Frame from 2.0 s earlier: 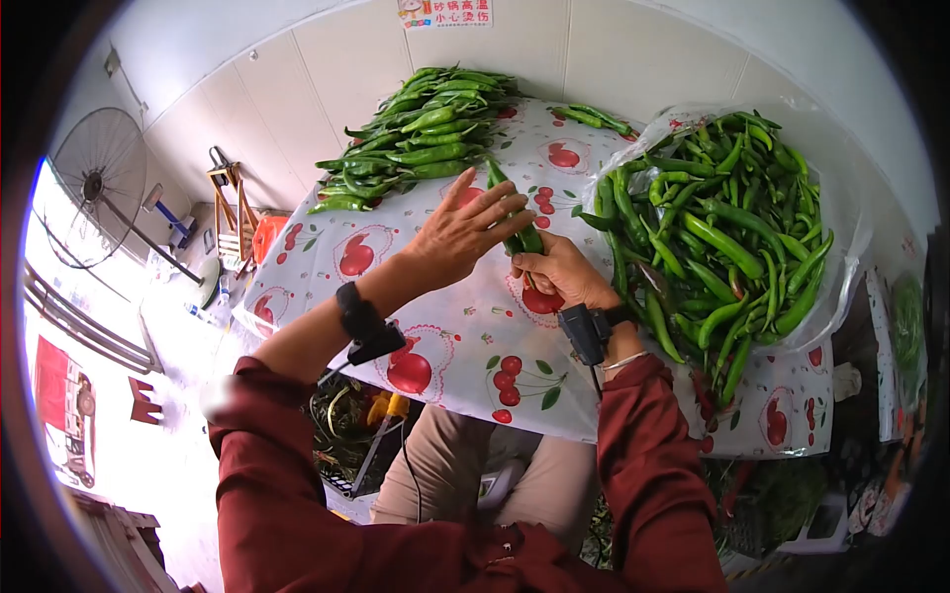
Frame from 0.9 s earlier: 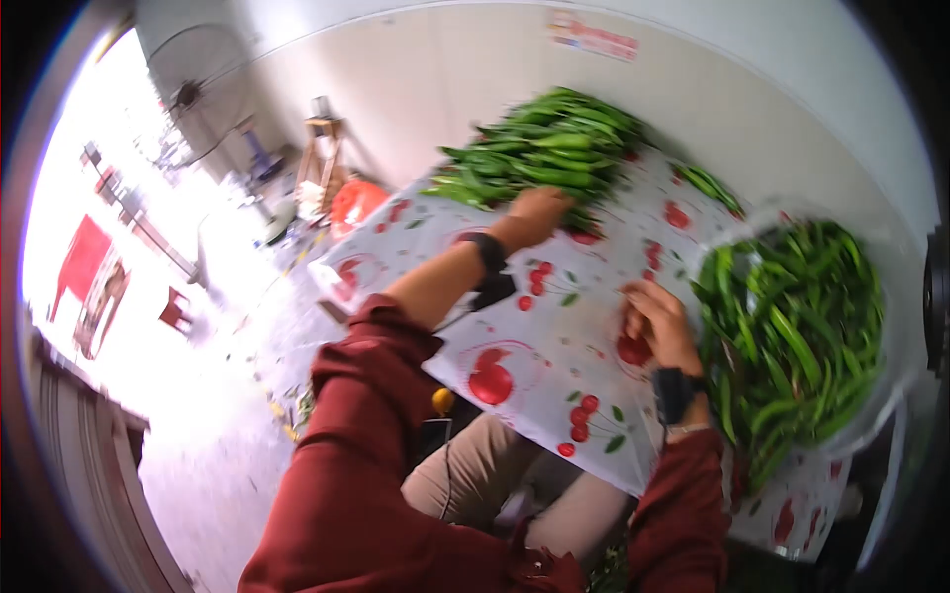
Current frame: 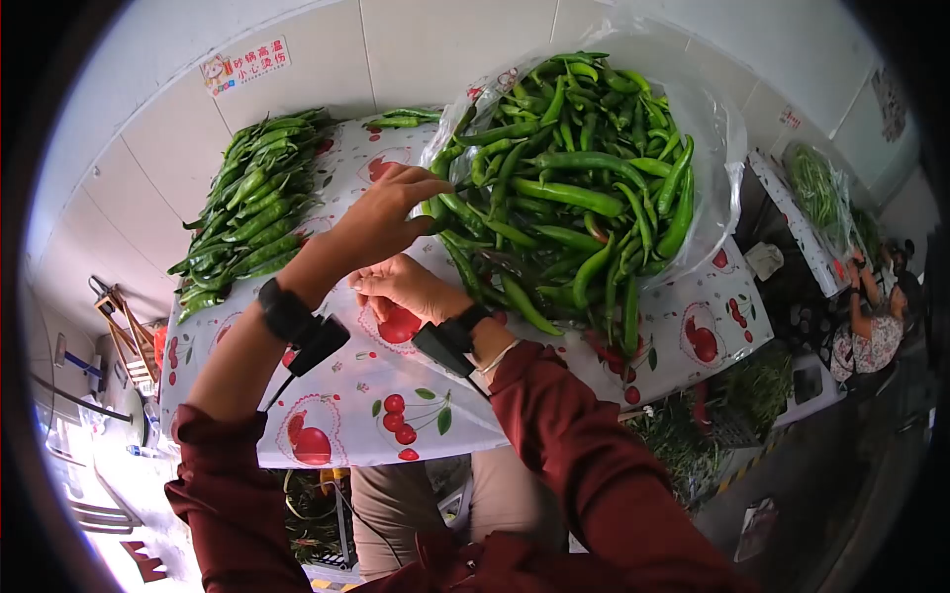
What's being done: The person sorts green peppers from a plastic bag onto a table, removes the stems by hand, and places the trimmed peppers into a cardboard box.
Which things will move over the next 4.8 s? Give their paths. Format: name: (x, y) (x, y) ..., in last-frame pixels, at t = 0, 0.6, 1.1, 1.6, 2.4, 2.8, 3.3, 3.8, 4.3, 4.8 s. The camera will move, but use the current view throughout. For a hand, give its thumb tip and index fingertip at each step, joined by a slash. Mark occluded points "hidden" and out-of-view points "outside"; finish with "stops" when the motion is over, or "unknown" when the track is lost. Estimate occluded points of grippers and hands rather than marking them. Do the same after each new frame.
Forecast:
handful of dark green peppers: hidden (469, 197) (443, 154) (430, 200) (322, 281) (318, 291) (296, 274) (277, 255) stops
left hand: (425, 221)/(451, 190) (448, 217)/(464, 207) (438, 168)/(438, 137) (436, 232)/(407, 206) (310, 306)/(317, 293) (326, 305)/(332, 289) (315, 283)/(309, 262) (264, 239)/(274, 207) (266, 243)/(272, 215) (273, 221)/(276, 196)
right hand: (357, 286)/(352, 289) (363, 281)/(356, 261) (359, 285)/(354, 287) (359, 285)/(355, 291) (367, 262)/(353, 253) (362, 267)/(351, 266) (362, 279)/(350, 274) stops

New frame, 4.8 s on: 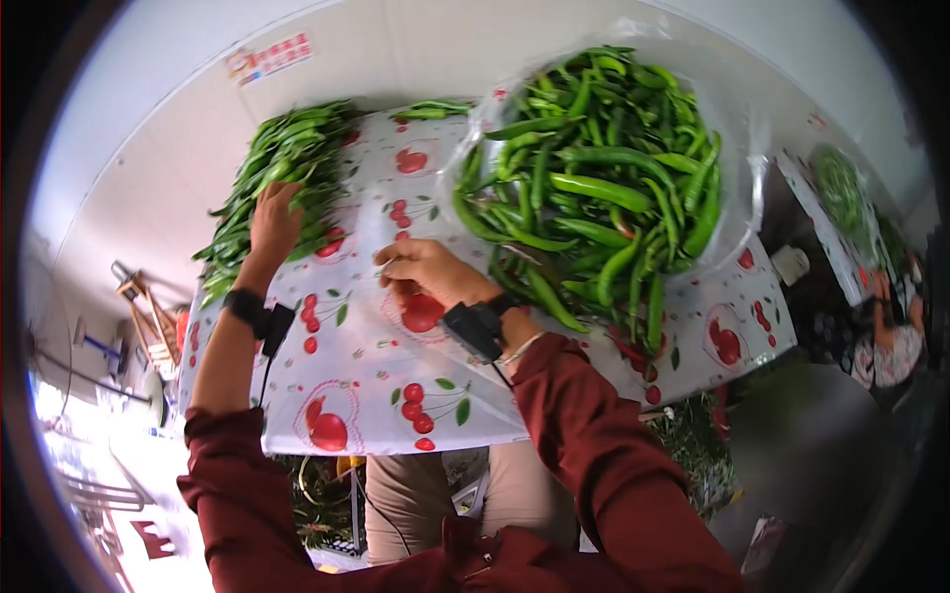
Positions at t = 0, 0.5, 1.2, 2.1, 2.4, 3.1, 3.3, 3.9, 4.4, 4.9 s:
bunch of long green peppers: hidden hidden hidden (531, 185) (469, 102) (323, 201) (366, 203) (397, 236) (419, 229) (400, 242)
left hand: (298, 209)/(301, 185) (468, 213)/(484, 193) (480, 239)/(499, 202) (484, 195)/(492, 162) (453, 123)/(435, 116) (347, 202)/(346, 222) (382, 203)/(387, 220) (383, 250)/(381, 216) (399, 270)/(394, 213) (370, 275)/(431, 255)
right hand: (389, 268)/(380, 265) (387, 267)/(379, 267) (386, 272)/(382, 254) (387, 267)/(382, 270) (388, 266)/(380, 267) (378, 278)/(376, 262) (378, 273)/(380, 269) (388, 245)/(386, 255) (399, 233)/(403, 229) (391, 275)/(389, 268)

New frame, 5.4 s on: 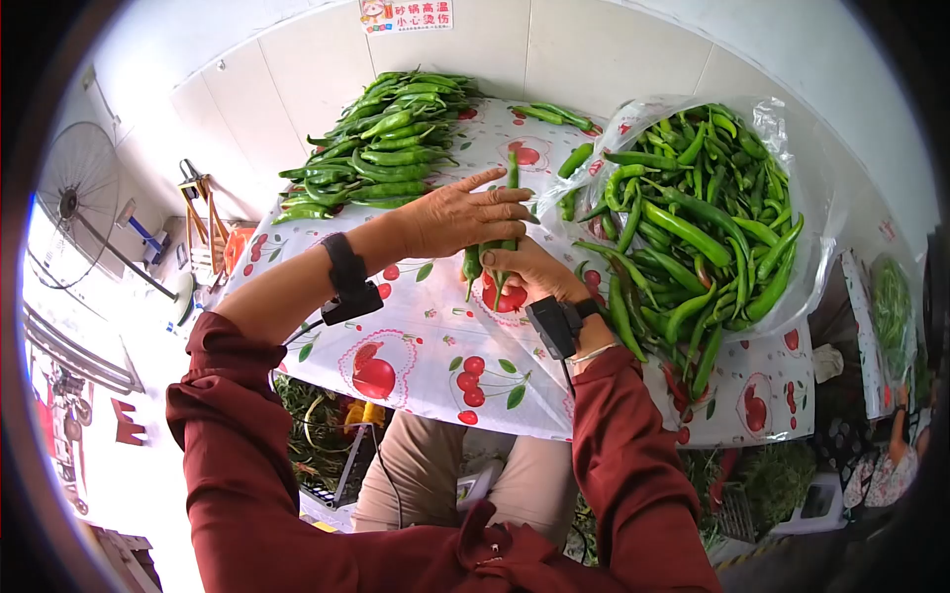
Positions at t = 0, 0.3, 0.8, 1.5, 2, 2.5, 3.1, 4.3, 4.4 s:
bunch of long green peppers: (497, 237) (484, 236) (421, 185) (373, 196) (402, 208) (391, 208) stops
light green pepper: (303, 213) (303, 213) (303, 213) (303, 213) (303, 213) (303, 213) (304, 224) (368, 194) (368, 194)
left hand: (482, 236)/(526, 234) (472, 245)/(502, 215) (420, 193)/(447, 177) (349, 217)/(347, 181) (394, 240)/(398, 193) (393, 230)/(389, 179) (296, 235)/(297, 216) (317, 204)/(323, 191) (313, 199)/(319, 186)
right hand: (483, 255)/(481, 256) (526, 206)/(482, 247) (522, 205)/(484, 234) (503, 224)/(482, 236) (497, 228)/(482, 235) stops

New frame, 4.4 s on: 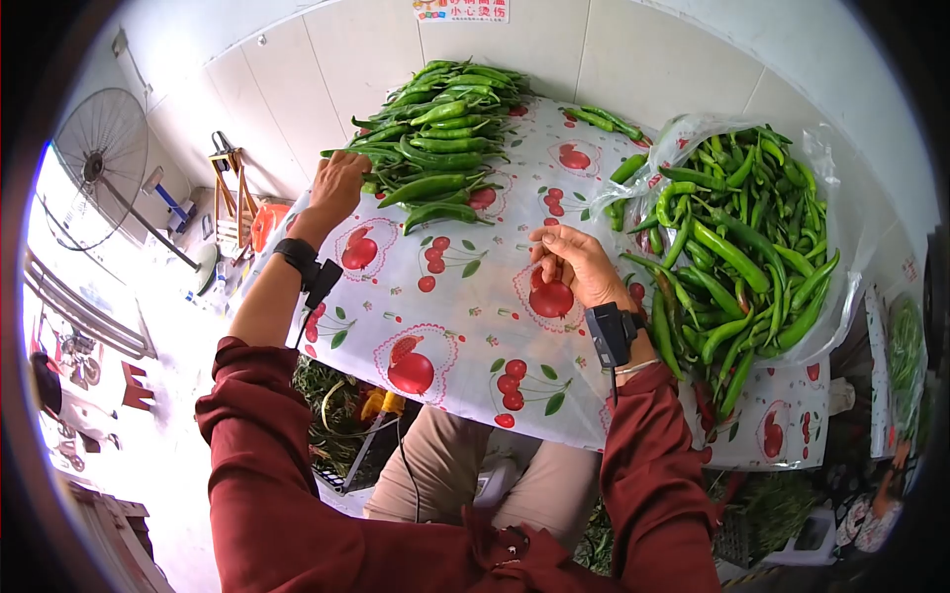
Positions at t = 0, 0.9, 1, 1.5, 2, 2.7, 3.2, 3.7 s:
left hand: (358, 182)/(365, 169) (393, 163)/(395, 149) (407, 169)/(412, 156) (422, 190)/(422, 168) (432, 193)/(434, 175) (429, 175)/(422, 155) (437, 184)/(429, 162) (436, 169)/(429, 147)

